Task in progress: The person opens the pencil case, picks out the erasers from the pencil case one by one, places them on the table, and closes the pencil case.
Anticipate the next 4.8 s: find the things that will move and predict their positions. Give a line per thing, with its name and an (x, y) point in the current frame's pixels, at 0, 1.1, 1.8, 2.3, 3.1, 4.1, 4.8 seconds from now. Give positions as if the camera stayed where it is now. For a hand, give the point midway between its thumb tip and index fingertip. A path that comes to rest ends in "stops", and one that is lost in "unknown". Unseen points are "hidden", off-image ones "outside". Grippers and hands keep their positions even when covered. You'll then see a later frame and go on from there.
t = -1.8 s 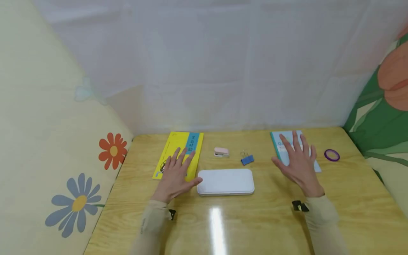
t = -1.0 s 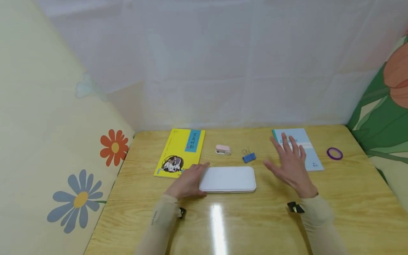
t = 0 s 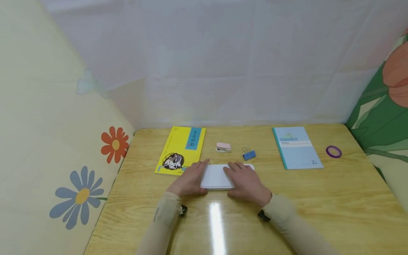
left hand: (195, 175) (194, 171) (194, 170) (191, 168) (195, 181) stops
right hand: (213, 179) (217, 179) (220, 174) (217, 161) (222, 144) (225, 147) (235, 178)

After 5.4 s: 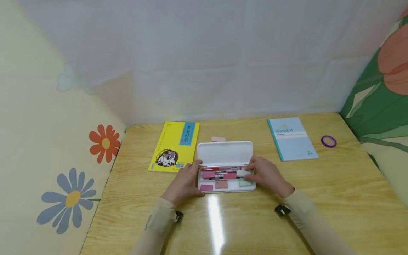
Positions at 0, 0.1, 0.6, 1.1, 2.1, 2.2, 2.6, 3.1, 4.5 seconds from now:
white eraser: (244, 173) (244, 171) (262, 163) (270, 161) stops
pink eraser: (229, 176) (229, 176) (229, 176) (229, 176) (229, 176) (229, 176) (229, 176) (229, 176) (241, 172)
right hand: (231, 173) (232, 172) (249, 164) (256, 161) (249, 161) (241, 164) (220, 173) (214, 176) (228, 172)

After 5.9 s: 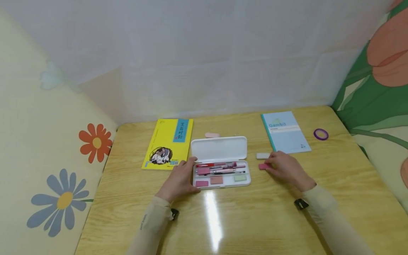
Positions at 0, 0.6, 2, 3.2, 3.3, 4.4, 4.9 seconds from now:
pink eraser: (203, 170) (203, 170) (203, 171) (205, 172) (205, 172) (227, 166) (257, 168)
right hand: (250, 167) (247, 166) (192, 174) (193, 173) (193, 173) (217, 167) (245, 169)

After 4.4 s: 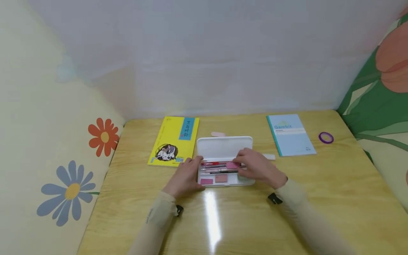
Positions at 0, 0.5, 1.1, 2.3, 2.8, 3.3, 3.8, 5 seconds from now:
pink eraser: (233, 165) (262, 168) (273, 178) stops
pale green eraser: (243, 178) (243, 178) (243, 178) (243, 178) (243, 178) (244, 177) (243, 175) (277, 179)
right hand: (222, 166) (250, 169) (261, 177) (250, 173) (230, 176) (231, 176) (233, 176) (262, 179)

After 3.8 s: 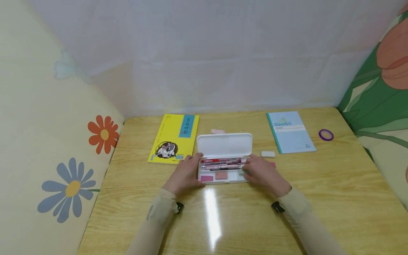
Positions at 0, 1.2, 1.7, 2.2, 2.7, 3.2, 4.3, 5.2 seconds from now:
pale green eraser: (243, 173) (277, 177) (275, 185) (274, 184) (273, 183) hidden hidden hidden
salmon pink eraser: (221, 176) (221, 176) (221, 176) (221, 176) (221, 176) (221, 176) (221, 175) (231, 164)
right hand: (232, 173) (261, 177) (260, 185) (258, 184) (257, 183) (239, 173) (210, 175) (220, 165)

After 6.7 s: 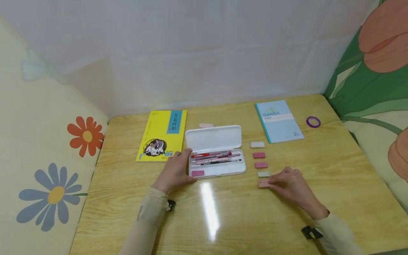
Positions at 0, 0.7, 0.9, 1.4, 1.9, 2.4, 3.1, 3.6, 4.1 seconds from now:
magenta pink eraser: (198, 173) (198, 173) (198, 173) (198, 173) (197, 174) (197, 174) (199, 174) (223, 167) (263, 176)
right hand: (255, 185) (255, 185) (249, 177) (195, 172) (189, 176) (190, 173) (188, 173) (211, 168) (248, 178)

